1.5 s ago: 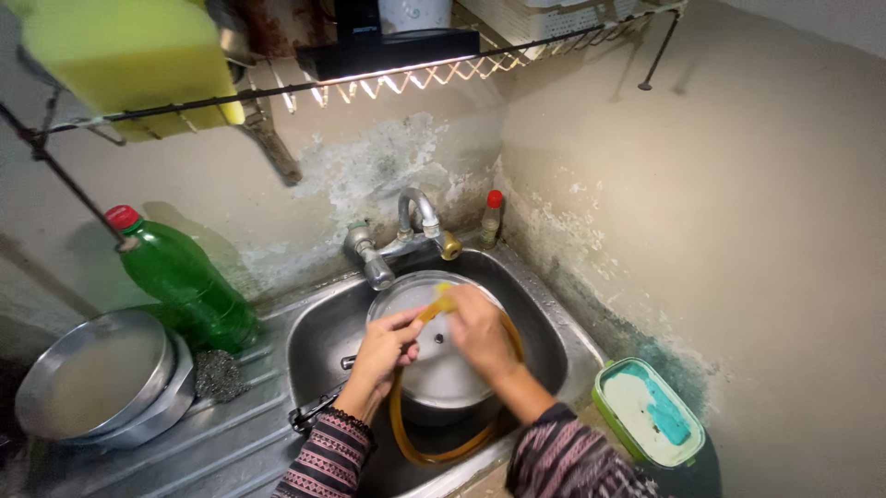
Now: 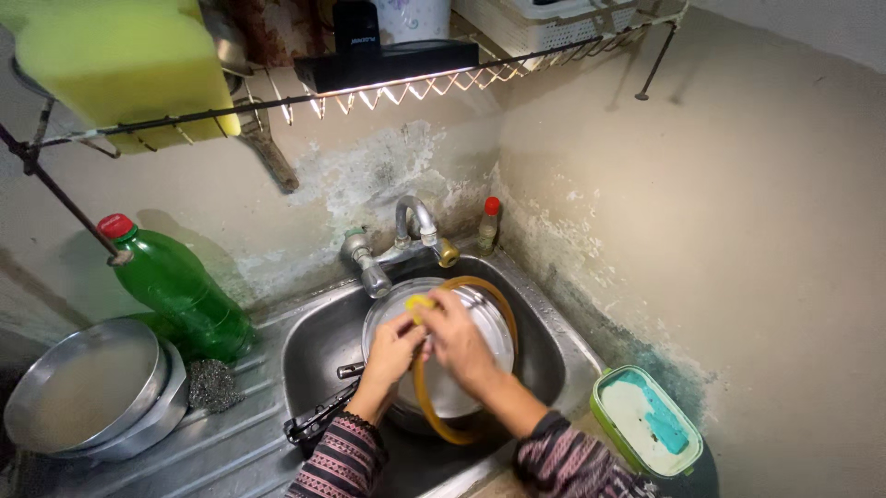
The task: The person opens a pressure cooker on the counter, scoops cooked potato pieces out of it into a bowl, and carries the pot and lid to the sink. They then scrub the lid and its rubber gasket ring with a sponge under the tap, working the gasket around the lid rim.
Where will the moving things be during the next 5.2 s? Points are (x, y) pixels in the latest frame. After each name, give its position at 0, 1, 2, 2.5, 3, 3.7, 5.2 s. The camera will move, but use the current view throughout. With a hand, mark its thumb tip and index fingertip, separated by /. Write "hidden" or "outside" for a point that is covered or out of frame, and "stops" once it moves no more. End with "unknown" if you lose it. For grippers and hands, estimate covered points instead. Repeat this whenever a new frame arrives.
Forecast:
orange rubber gasket ring: (465, 361) (461, 376) (459, 373) (459, 381) (459, 384) (458, 388) (470, 360)
small yellow sponge: (418, 306) (414, 311) (436, 302) (461, 303) (460, 302) (417, 318) (429, 294)
left hand: (429, 327)/(437, 322) (416, 328)/(426, 322) (422, 336)/(427, 314) (425, 336)/(430, 318) (415, 336)/(424, 331) (402, 334)/(420, 326) (419, 333)/(428, 315)
right hand: (437, 330)/(419, 310) (426, 333)/(421, 317) (447, 314)/(440, 298) (461, 303)/(459, 287) (459, 303)/(454, 290) (432, 340)/(426, 322) (451, 311)/(432, 287)

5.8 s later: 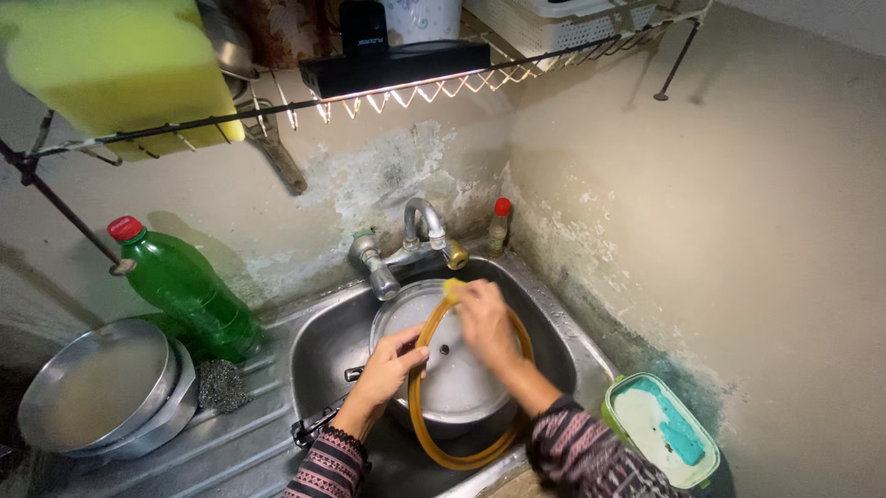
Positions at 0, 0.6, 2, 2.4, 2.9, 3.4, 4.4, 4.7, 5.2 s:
small yellow sponge: (453, 290) (422, 317) (461, 307) (485, 310) (476, 311) (493, 323) (423, 327) (477, 311) (487, 312)
left hand: (426, 353)/(435, 332) (421, 349)/(431, 332) (428, 350)/(436, 322) (433, 354)/(441, 330) (432, 354)/(418, 312) (430, 356)/(427, 319) (420, 351)/(429, 331) stops
right hand: (461, 305)/(453, 288) (435, 332)/(430, 319) (462, 306)/(459, 297) (479, 303)/(476, 298) (473, 307)/(471, 300) (494, 314)/(491, 302) (431, 347)/(425, 329) (475, 305)/(474, 292) (488, 311)/(487, 301)

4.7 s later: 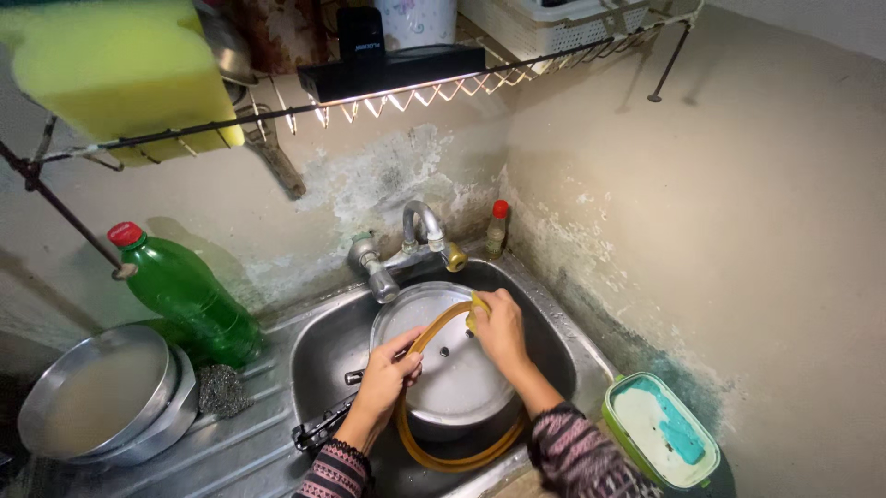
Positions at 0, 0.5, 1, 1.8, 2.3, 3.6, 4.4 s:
orange rubber gasket ring: (462, 386) (461, 387) (462, 363) (460, 374) (465, 376) (461, 369) (467, 380)
small yellow sponge: (476, 308) (486, 310) (497, 324) (431, 320) (437, 307) (413, 316) (490, 311)
left hand: (419, 357)/(426, 332) (420, 355)/(428, 329) (434, 358)/(438, 335) (419, 343)/(424, 324) (417, 339)/(422, 319) (412, 335)/(422, 319) (421, 352)/(428, 330)
right hand: (474, 303)/(473, 290) (488, 309)/(486, 298) (493, 324)/(495, 310) (444, 341)/(431, 322) (445, 328)/(438, 310) (431, 343)/(417, 321) (493, 301)/(488, 287)

